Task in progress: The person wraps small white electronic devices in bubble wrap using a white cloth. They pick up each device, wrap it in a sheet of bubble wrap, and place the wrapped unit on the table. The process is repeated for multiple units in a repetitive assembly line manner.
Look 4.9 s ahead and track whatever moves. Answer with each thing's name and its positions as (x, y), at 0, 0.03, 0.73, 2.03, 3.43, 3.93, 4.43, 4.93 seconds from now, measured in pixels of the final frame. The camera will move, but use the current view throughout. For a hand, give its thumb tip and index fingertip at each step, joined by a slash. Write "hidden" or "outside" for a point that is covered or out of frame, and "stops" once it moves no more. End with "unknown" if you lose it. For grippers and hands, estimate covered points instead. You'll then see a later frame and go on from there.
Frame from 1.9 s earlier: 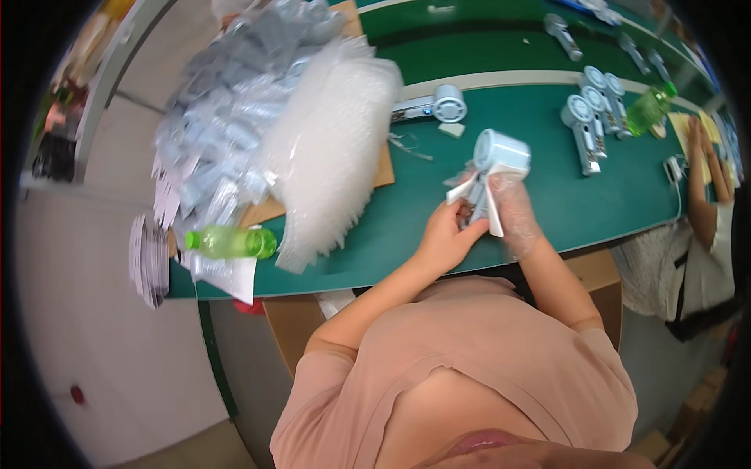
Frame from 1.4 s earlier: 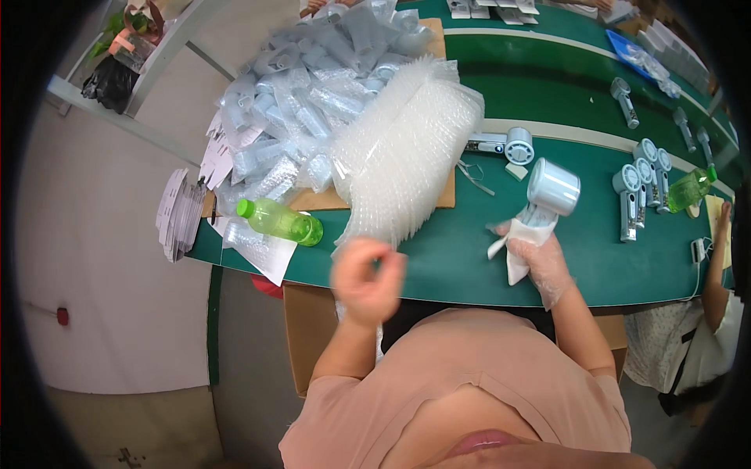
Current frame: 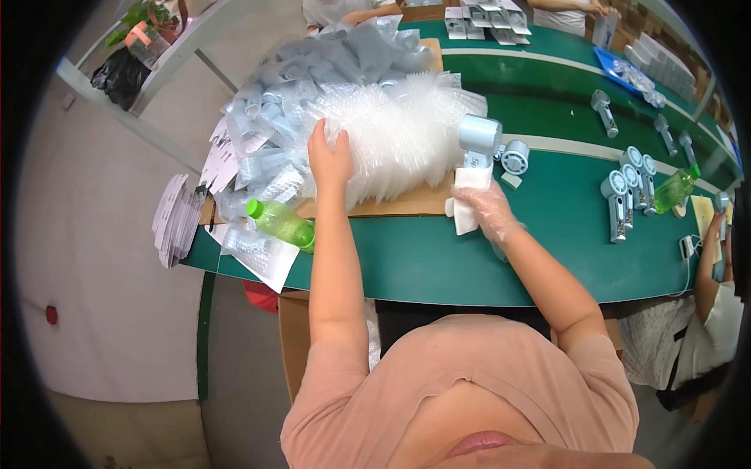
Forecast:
white cloth: (468, 197) (472, 199) (494, 224) (417, 211) (521, 312) (507, 309) (501, 302) (517, 286)
light blue handheld fan: (478, 148) (483, 150) (509, 175) (399, 164) (496, 293) (496, 284) (482, 277) (497, 256)
bubble wrap bag: hidden hidden hidden (398, 231) (450, 232) (464, 216) (447, 219) (504, 178)
left hand: (340, 136)/(323, 126) (345, 139)/(326, 125) (402, 229)/(397, 223) (405, 278)/(402, 277) (469, 266)/(469, 266) (485, 271)/(488, 266) (461, 271)/(464, 267) (486, 242)/(484, 234)
right hand: (455, 189)/(457, 171) (460, 191)/(462, 172) (486, 219)/(483, 200) (407, 217)/(400, 195) (512, 315)/(506, 303) (500, 301)/(495, 304) (496, 293)/(485, 296) (517, 275)/(501, 277)

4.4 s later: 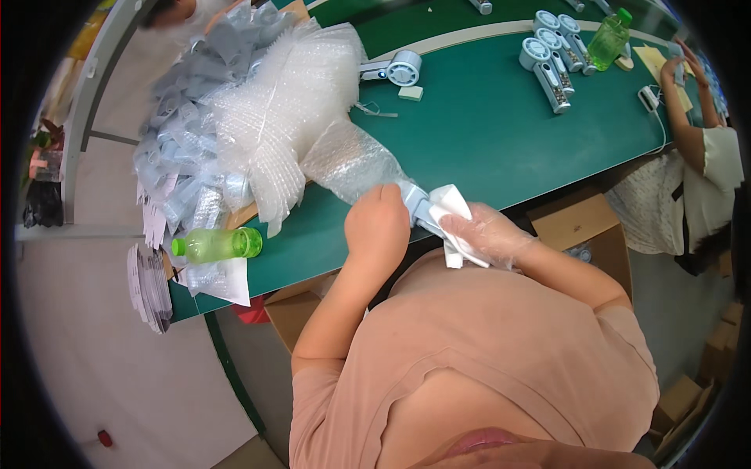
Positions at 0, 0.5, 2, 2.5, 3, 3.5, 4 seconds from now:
white cloth: (453, 223) (463, 199) (505, 175) (529, 142) (515, 99) (460, 74) (468, 64)
light blue handheld fan: (420, 205) (427, 177) (442, 195) (142, 78) hidden hidden hidden
light blue handheld fan: (481, 6) (481, 6) (481, 6) (481, 6) (481, 6) (481, 6) outside
bubble wrap bag: (354, 164) (394, 94) (438, 193) (142, 78) hidden hidden hidden
left hand: (395, 209)/(395, 204) (404, 169)/(397, 161) (397, 178)/(402, 188) (132, 95)/(133, 97) (351, 60)/(345, 45) (440, 34)/(431, 22) (417, 10)/(410, 5)
right hand: (441, 216)/(435, 223) (457, 188)/(443, 197) (486, 172)/(484, 145) (538, 118)/(518, 119) (529, 82)/(500, 79) (503, 65)/(461, 65) (495, 58)/(467, 47)

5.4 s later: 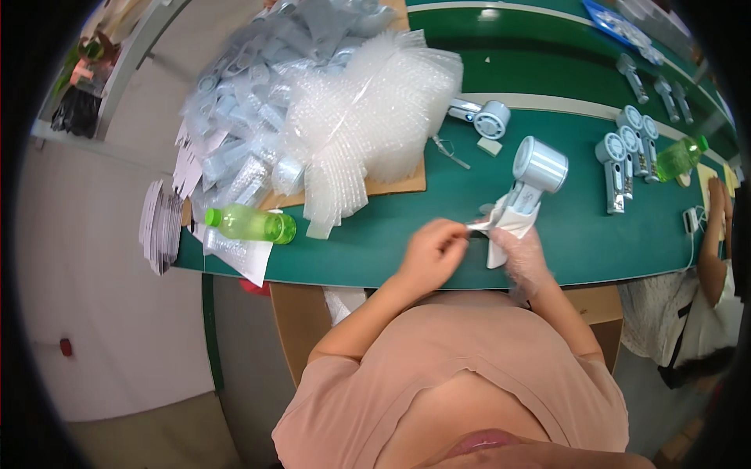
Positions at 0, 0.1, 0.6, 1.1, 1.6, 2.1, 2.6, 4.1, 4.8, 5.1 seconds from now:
white cloth: (508, 225) (513, 227) (521, 237) (555, 271) (523, 294) (510, 287) (507, 288) (518, 251) (537, 262) (534, 260)
light blue handheld fan: (532, 182) (540, 177) (539, 181) (555, 229) (495, 269) (498, 277) (485, 269) (512, 241) (539, 230) (536, 236)
bubble wrap bag: hidden hidden (396, 193) (429, 213) (432, 217) (435, 216) (434, 228) (420, 218) (531, 153) (516, 167)
left hand: (461, 242)/(462, 235) (403, 226)/(402, 220) (424, 222)/(420, 212) (461, 242)/(457, 237) (457, 235)/(457, 240) (501, 247)/(498, 236) (469, 245)/(457, 239) (503, 204)/(503, 195) (510, 213)/(507, 218) (504, 229)/(501, 234)
right hand: (494, 228)/(496, 204) (501, 228)/(502, 204) (513, 241)/(509, 216) (552, 275)/(536, 252) (509, 296)/(501, 285) (496, 286)/(491, 280) (492, 300)/(496, 286) (505, 276)/(523, 254) (548, 249)/(520, 254) (538, 244)/(512, 251)

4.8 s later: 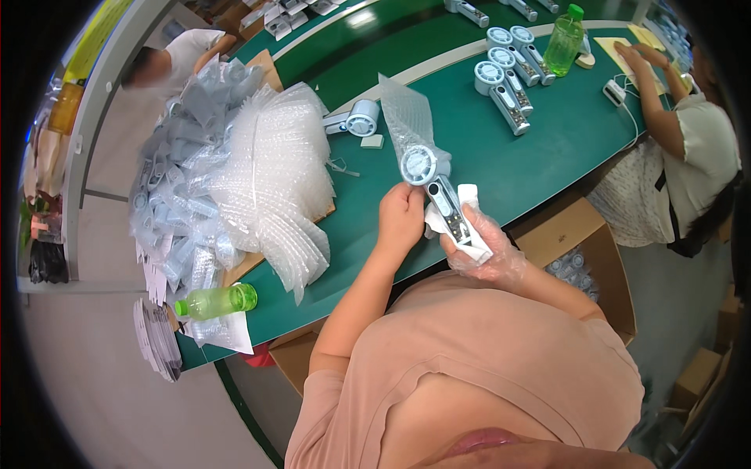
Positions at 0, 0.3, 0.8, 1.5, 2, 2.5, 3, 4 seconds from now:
white cloth: (462, 219) (461, 219) (456, 242) (459, 236) (467, 211) (474, 202) (466, 115) (385, 123)
light blue handheld fan: (435, 190) (438, 197) (426, 211) (425, 176) (433, 189) (420, 184) (247, 138) hidden
bubble wrap bag: (408, 127) (403, 146) (386, 157) (402, 138) (403, 161) (419, 195) (239, 136) hidden
left hand: (422, 190)/(424, 195) (423, 206)/(425, 212) (408, 198)/(397, 187) (446, 211)/(447, 204) (422, 196)/(423, 193) (391, 170)/(389, 183) (182, 134)/(189, 132) (380, 240)/(378, 236)
right hand: (466, 202)/(441, 220) (455, 202)/(437, 222) (439, 239)/(432, 231) (438, 218)/(436, 212) (468, 178)/(438, 199) (457, 219)/(454, 196) (454, 102)/(451, 103) (376, 141)/(386, 102)

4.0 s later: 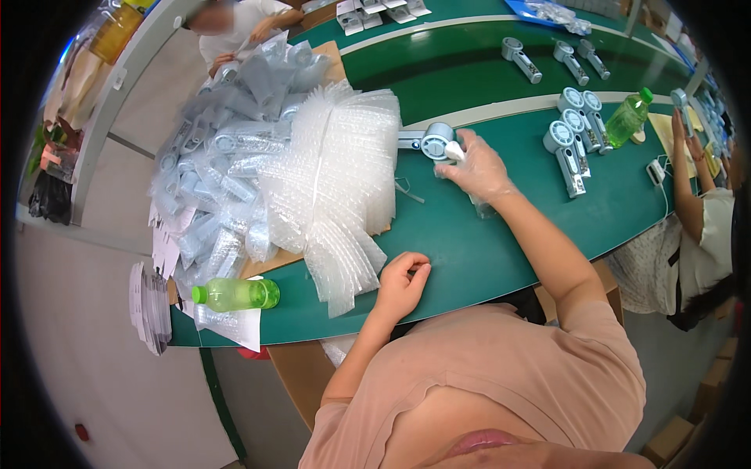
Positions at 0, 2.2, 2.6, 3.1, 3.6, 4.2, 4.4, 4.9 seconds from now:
white cloth: (454, 152) (545, 61) (510, 66) (467, 104) (535, 187) (480, 187) (479, 227) (478, 217)
light blue handheld fan: (521, 60) (521, 60) (505, 57) (485, 74) (453, 202) (471, 230) (453, 210) (491, 212)
left hand: (426, 267)/(424, 263) (402, 240)/(399, 233) (403, 241)/(400, 238) (422, 232)/(420, 226) (455, 245)/(441, 216) (459, 262)/(446, 236) (456, 256)/(437, 229) (473, 278)/(463, 264)
right hand: (442, 168)/(459, 132) (568, 60)/(544, 46) (497, 68)/(512, 71) (505, 79)/(477, 78) (566, 185)/(540, 167) (486, 195)/(477, 184) (495, 203)/(474, 198) (477, 225)/(464, 214)

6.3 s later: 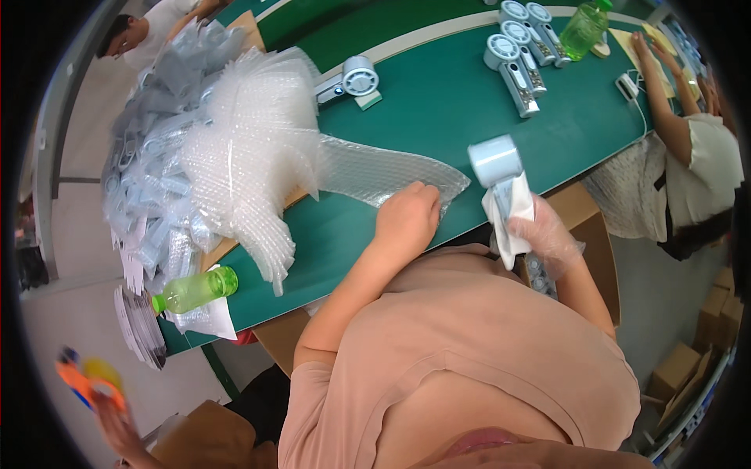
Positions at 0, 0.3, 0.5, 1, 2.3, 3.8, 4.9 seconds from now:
white cloth: (512, 218) (498, 240) (495, 242) (486, 235) (471, 213) (266, 155) outside
light blue handheld fan: (501, 177) (473, 212) (467, 215) (459, 210) (457, 178) (438, 215) (435, 188)
bubble wrap bag: (387, 174) (402, 177) (398, 170) (398, 169) (422, 134) (435, 210) (433, 189)
orange and blue tape dispenser: (90, 380) (90, 380) (90, 380) (90, 380) (90, 380) (210, 143) outside
left hand: (438, 207)/(434, 205) (441, 199)/(441, 199) (431, 184)/(432, 186) (433, 195)/(434, 193) (434, 180)/(433, 176) (408, 198)/(417, 199) (396, 183)/(406, 177)
right hand: (512, 224)/(497, 201) (495, 242)/(483, 234) (487, 244)/(478, 234) (473, 234)/(467, 227) (471, 189)/(456, 200) (288, 156)/(275, 143) outside

